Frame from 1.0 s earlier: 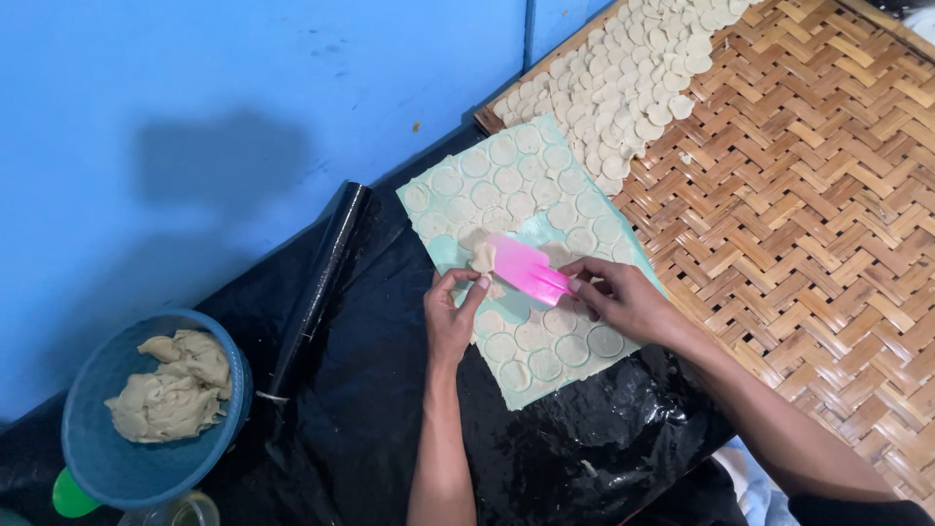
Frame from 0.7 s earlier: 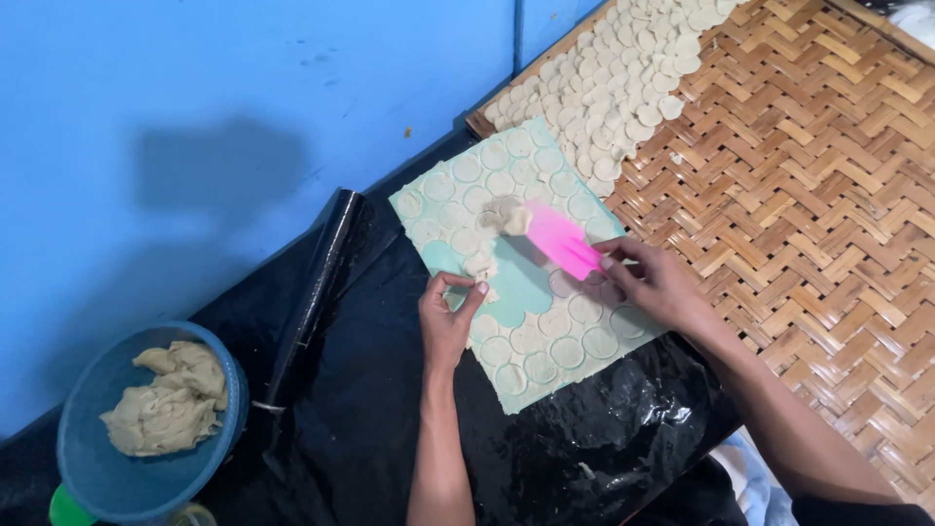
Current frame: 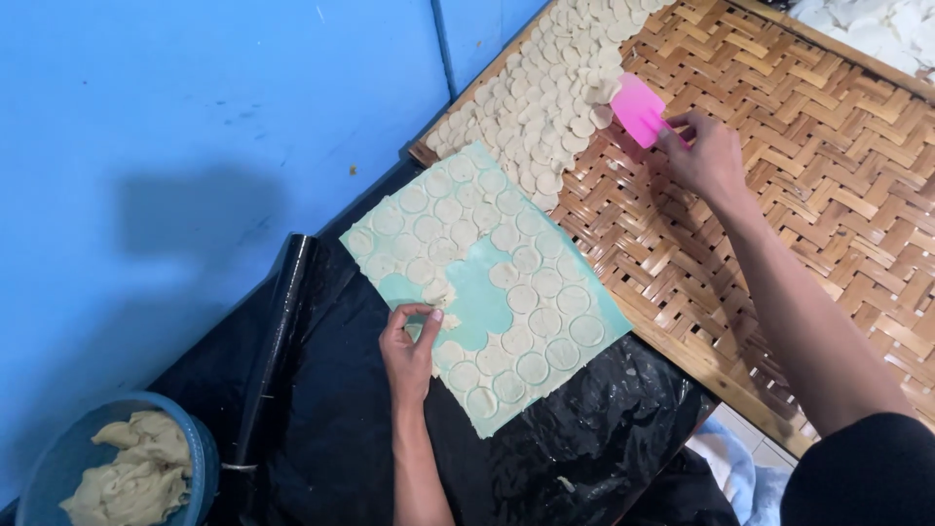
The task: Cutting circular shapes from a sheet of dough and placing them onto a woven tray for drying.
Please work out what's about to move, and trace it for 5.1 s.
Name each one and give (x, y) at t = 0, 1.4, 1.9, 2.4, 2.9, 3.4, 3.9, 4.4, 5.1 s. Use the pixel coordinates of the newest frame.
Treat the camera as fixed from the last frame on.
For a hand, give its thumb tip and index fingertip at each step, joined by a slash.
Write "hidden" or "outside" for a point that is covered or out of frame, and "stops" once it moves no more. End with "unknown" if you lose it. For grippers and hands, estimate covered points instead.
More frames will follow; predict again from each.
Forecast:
pink plastic spatula: (643, 115) (551, 274) (556, 280) (545, 284) (547, 275) (532, 306) (535, 291) (510, 296) (514, 301)
small stack of dough rounds: hidden (499, 277) (499, 277) (497, 277) (491, 288) (477, 297) (458, 305) stops
left hand: (439, 315)/(433, 313) (386, 311)/(387, 274) stops
right hand: (662, 131)/(672, 122) (577, 288)/(576, 267) (583, 293)/(581, 274) (574, 289)/(570, 277) (579, 286)/(574, 269) (567, 314)/(555, 296) (571, 301)/(564, 283) (549, 304)/(532, 281) (548, 307)/(539, 302)

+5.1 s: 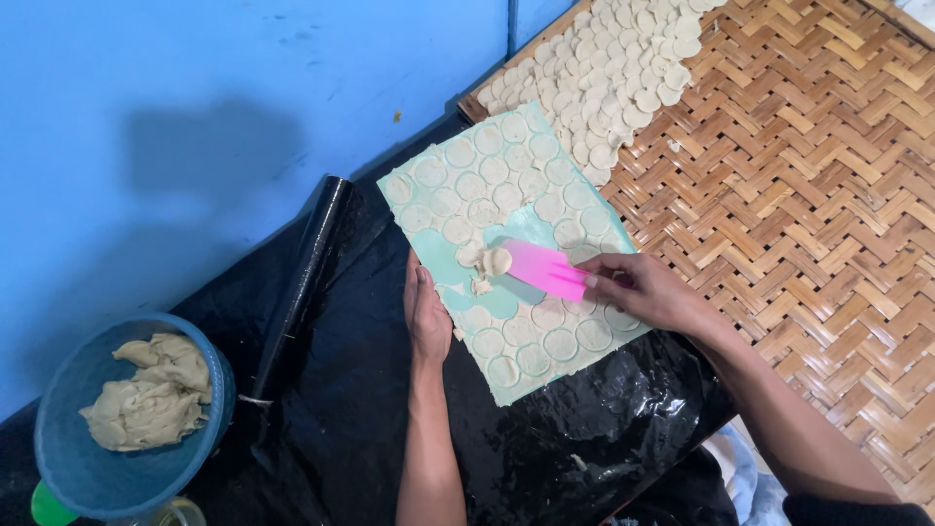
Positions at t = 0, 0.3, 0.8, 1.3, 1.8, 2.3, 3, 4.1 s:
pink plastic spatula: (551, 273) (565, 254) (651, 178) (712, 95) (734, 79) (634, 231) (654, 283) (635, 248)
green plastic sheet with cut dough circles: (514, 254) (516, 253) (520, 256) (515, 255) (510, 257) (541, 253) (532, 251) (531, 260)
small stack of dough rounds: (497, 262) (513, 231) (610, 137) (691, 52) hidden hidden hidden hidden
left hand: (422, 268)/(422, 229) (421, 267)/(422, 230) (426, 270)/(426, 230) (402, 265)/(430, 237) (409, 259)/(429, 237) (440, 253)/(454, 233) (435, 250)/(448, 224) (433, 253)/(443, 234)
right hand: (587, 283)/(576, 277) (605, 272)/(595, 260) (677, 206)/(672, 194) (734, 114)/(741, 103) (749, 126)/(753, 87) (664, 267)/(664, 241) (683, 314)/(684, 295) (662, 281)/(664, 257)

